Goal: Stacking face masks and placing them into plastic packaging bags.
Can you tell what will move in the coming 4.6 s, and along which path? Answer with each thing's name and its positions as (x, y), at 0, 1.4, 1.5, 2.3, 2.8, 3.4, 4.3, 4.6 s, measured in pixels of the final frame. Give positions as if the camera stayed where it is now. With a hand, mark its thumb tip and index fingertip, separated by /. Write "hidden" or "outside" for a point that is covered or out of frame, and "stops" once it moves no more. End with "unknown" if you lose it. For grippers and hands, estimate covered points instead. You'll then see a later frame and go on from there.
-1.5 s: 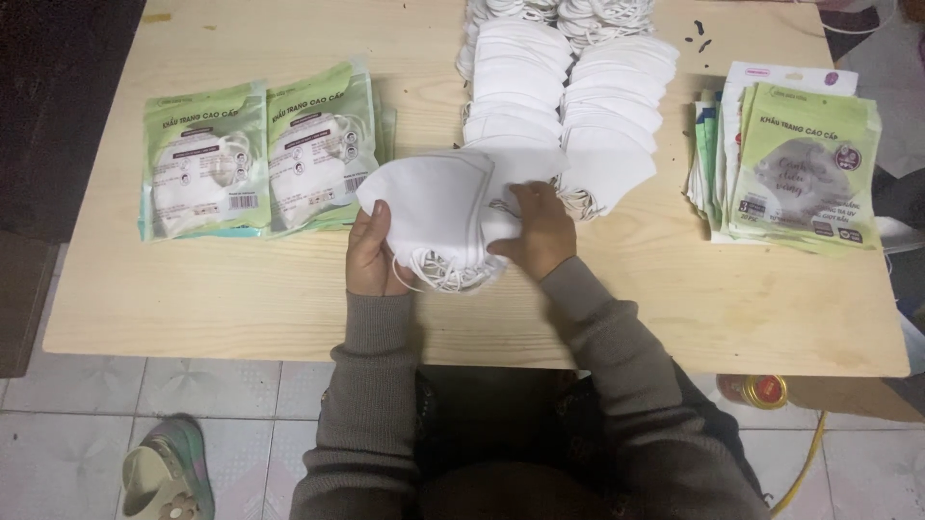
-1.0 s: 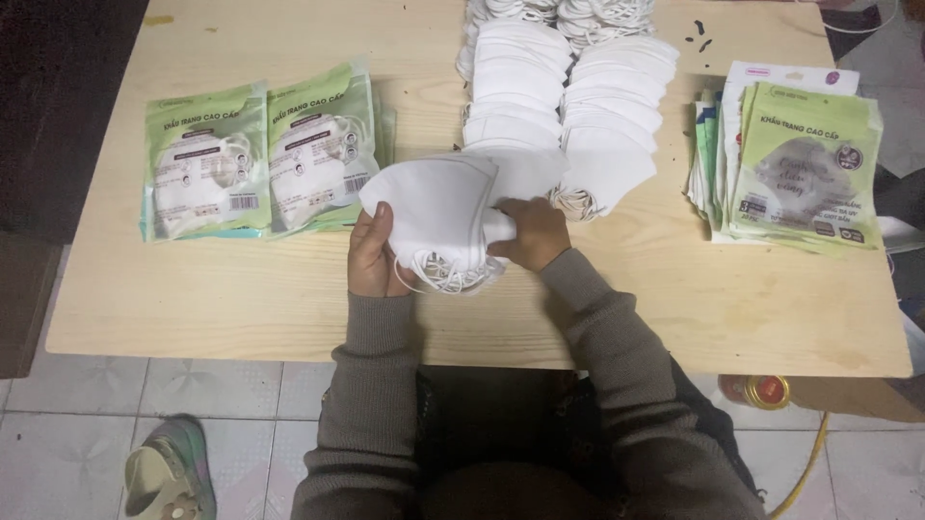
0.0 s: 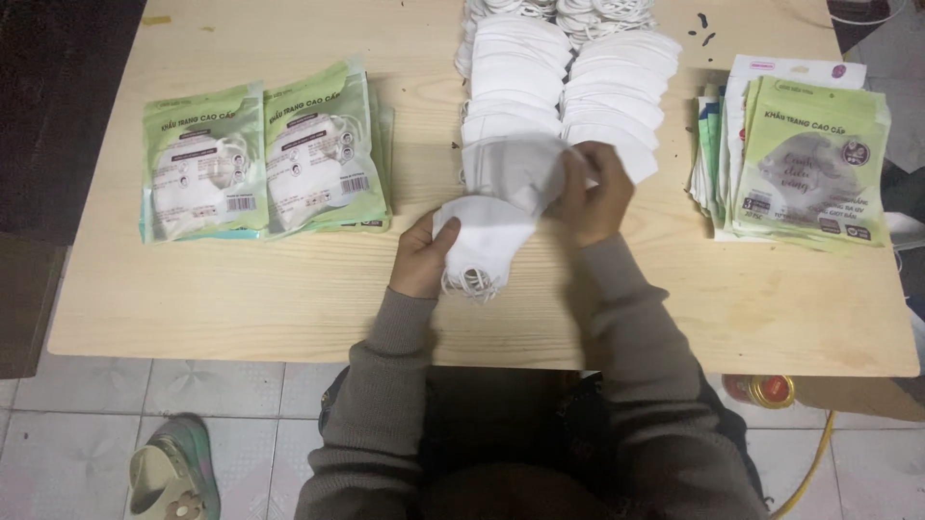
white face mask: hidden (512, 173) (515, 175) (539, 193) hidden hidden hidden hidden
white face mask: hidden hidden hidden hidden (516, 170) (516, 170) (557, 160) (532, 196)
left hand: (454, 217)/(459, 208) (457, 225)/(447, 186) (461, 227)/(475, 213) (456, 219)/(465, 207) (450, 211)/(466, 213) (451, 205)/(468, 210) (452, 215)/(462, 206) (441, 210)/(453, 199)
right hand: (570, 154)/(575, 154) (540, 189)/(559, 156) (547, 181)/(557, 167) (573, 164)/(583, 150) (528, 197)/(531, 188) (517, 211)/(521, 204) (609, 147)/(616, 147) (570, 165)/(577, 155)

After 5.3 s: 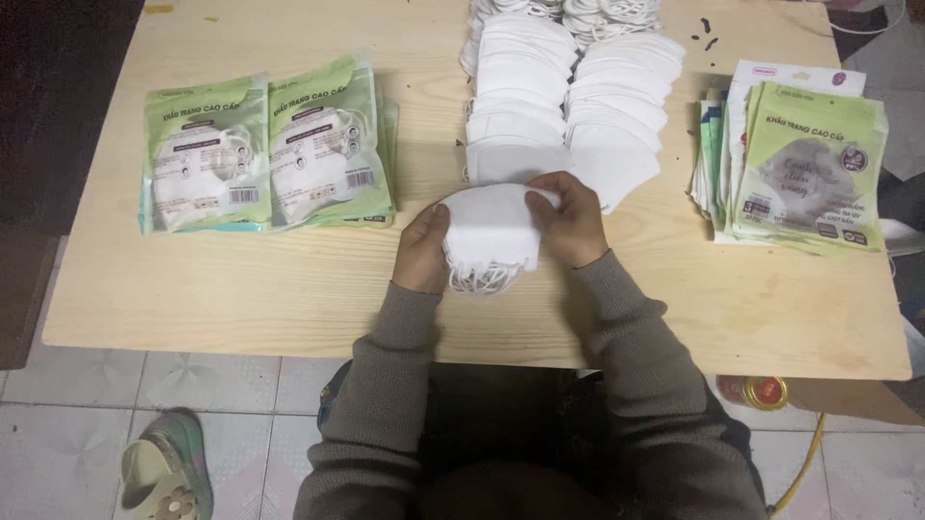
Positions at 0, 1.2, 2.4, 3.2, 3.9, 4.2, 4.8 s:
stack of white face masks: (490, 234) (480, 231) (483, 231) (486, 240) (489, 231) (476, 228) (446, 214)
left hand: (444, 204)/(458, 193) (442, 206)/(446, 191) (437, 203)/(446, 187) (453, 211)/(457, 198) (437, 201)/(449, 193) (438, 206)/(440, 188) (393, 202)/(396, 175)
right hand: (532, 191)/(533, 180) (554, 176)/(553, 167) (527, 199)/(528, 193) (545, 168)/(558, 160) (531, 205)/(537, 198) (530, 190)/(533, 199) (486, 248)/(498, 205)

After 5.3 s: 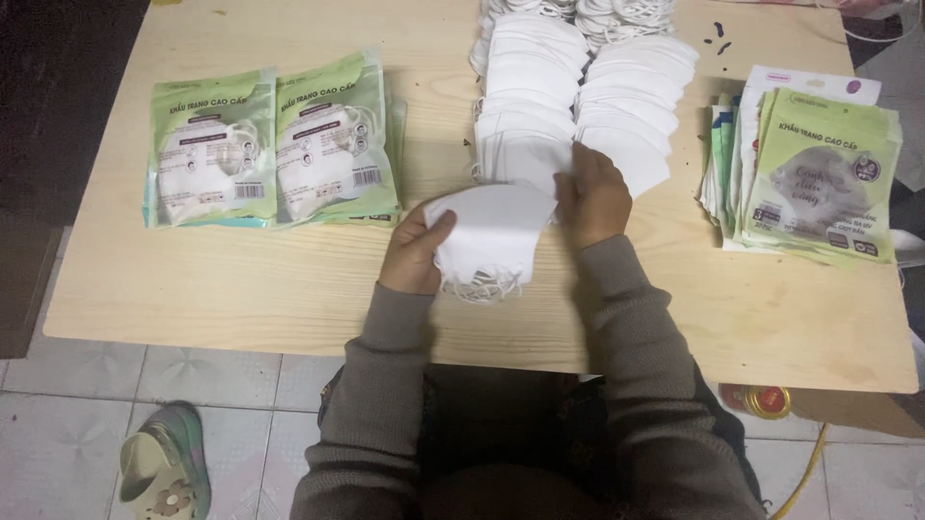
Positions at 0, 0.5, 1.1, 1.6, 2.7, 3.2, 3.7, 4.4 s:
white face mask: (532, 163) (572, 149) hidden hidden hidden hidden hidden hidden
white face mask: hidden hidden (535, 162) (534, 168) (510, 216) (538, 209) hidden hidden
left hand: (453, 210)/(456, 191) (457, 210)/(460, 195) (465, 212)/(469, 197) (472, 223)/(462, 181) (447, 201)/(470, 209) (451, 205)/(471, 209) (470, 214)/(476, 214) (469, 214)/(472, 206)
right hand: (560, 174)/(577, 143) (607, 148)/(615, 142) (525, 211)/(528, 205) (552, 193)/(580, 147) (540, 201)/(541, 186) (567, 185)/(571, 176) (532, 212)/(532, 204) (567, 175)/(578, 171)

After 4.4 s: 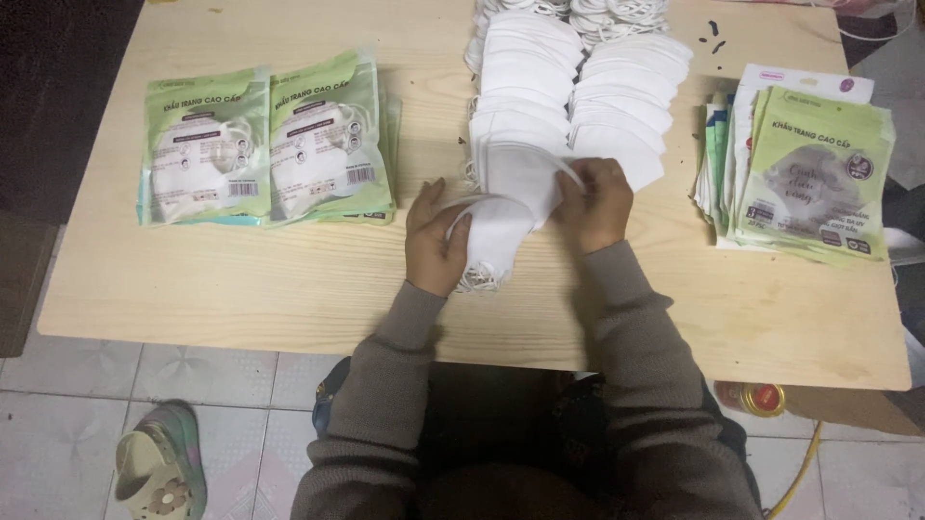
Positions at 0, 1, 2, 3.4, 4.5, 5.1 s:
white face mask: hidden hidden (526, 158) (522, 205) hidden hidden
left hand: (465, 212)/(468, 204) (447, 202)/(460, 194) (456, 206)/(462, 195) (445, 202)/(453, 192) (446, 203)/(455, 194) (454, 207)/(458, 198)
right hand: (564, 173)/(575, 169) (533, 194)/(532, 185) (530, 194)/(525, 191) (556, 182)/(559, 167) (525, 199)/(524, 190) (542, 185)/(566, 141)

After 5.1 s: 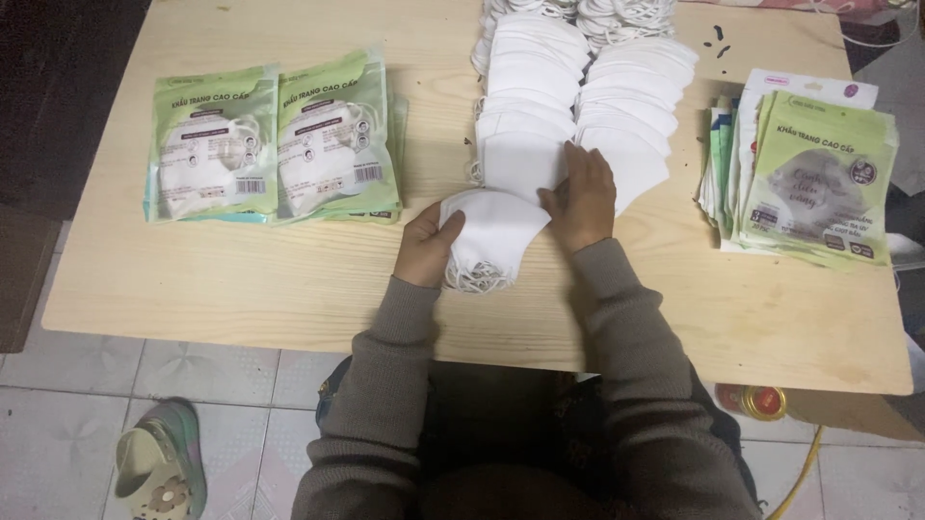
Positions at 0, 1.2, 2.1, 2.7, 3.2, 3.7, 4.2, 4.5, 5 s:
stack of white face masks: (491, 235) (486, 230) (444, 211) (487, 233) (497, 240) (488, 245) (500, 238) stops
white face mask: (523, 166) (491, 217) hidden hidden hidden hidden hidden hidden hidden
white face mask: hidden hidden (537, 163) (536, 169) (563, 168) (543, 207) (509, 229) (517, 221) hidden
left hand: (459, 208)/(462, 198) (457, 206)/(460, 195) (386, 198)/(391, 170) (445, 210)/(450, 190) (469, 217)/(472, 202) (466, 210)/(468, 197) (459, 202)/(469, 194) (465, 211)/(466, 197) (459, 204)/(465, 193)
right hand: (546, 187)/(570, 144) (536, 191)/(530, 190) (492, 241)/(495, 198) (551, 190)/(572, 153) (584, 161)/(598, 151) (567, 178)/(577, 163) (523, 207)/(527, 194) (530, 195)/(534, 183) (517, 213)/(518, 203)

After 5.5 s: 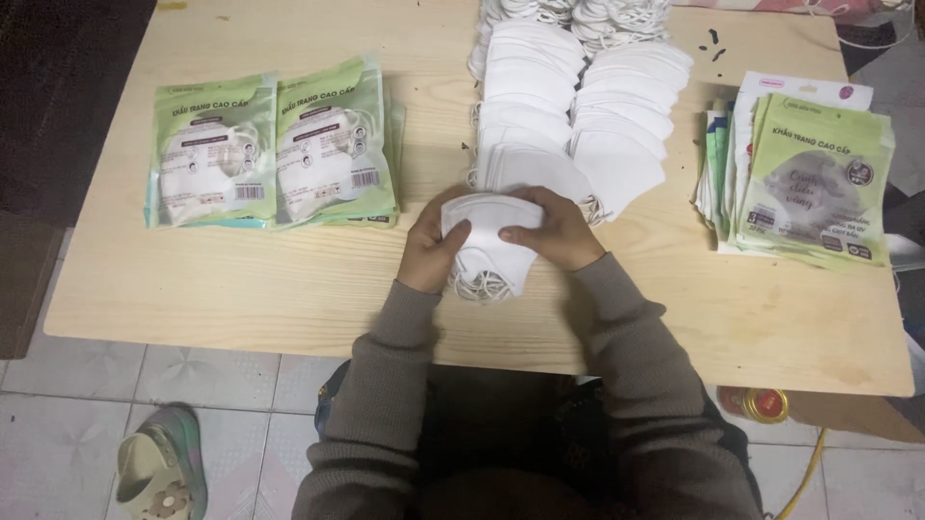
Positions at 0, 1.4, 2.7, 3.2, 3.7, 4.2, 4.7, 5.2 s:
stack of white face masks: (490, 241) (489, 246) (505, 236) (508, 234) (505, 234) (507, 222) (492, 224) (505, 232)
white face mask: (535, 169) (537, 200) hidden hidden hidden hidden hidden hidden
white face mask: hidden hidden (530, 170) (530, 170) (529, 174) (602, 131) (540, 220) (525, 229)
left hand: (469, 219)/(457, 183) (454, 204)/(479, 208) (470, 214)/(476, 210) (479, 211)/(484, 207) (475, 213)/(480, 210) (483, 202)/(482, 195) (460, 202)/(474, 191) (465, 203)/(476, 193)
right hand: (495, 233)/(510, 191) (569, 181)/(579, 167) (553, 189)/(567, 169) (570, 185)/(574, 179) (553, 201)/(565, 188) (634, 149)/(657, 137) (555, 208)/(559, 181) (532, 212)/(533, 188)

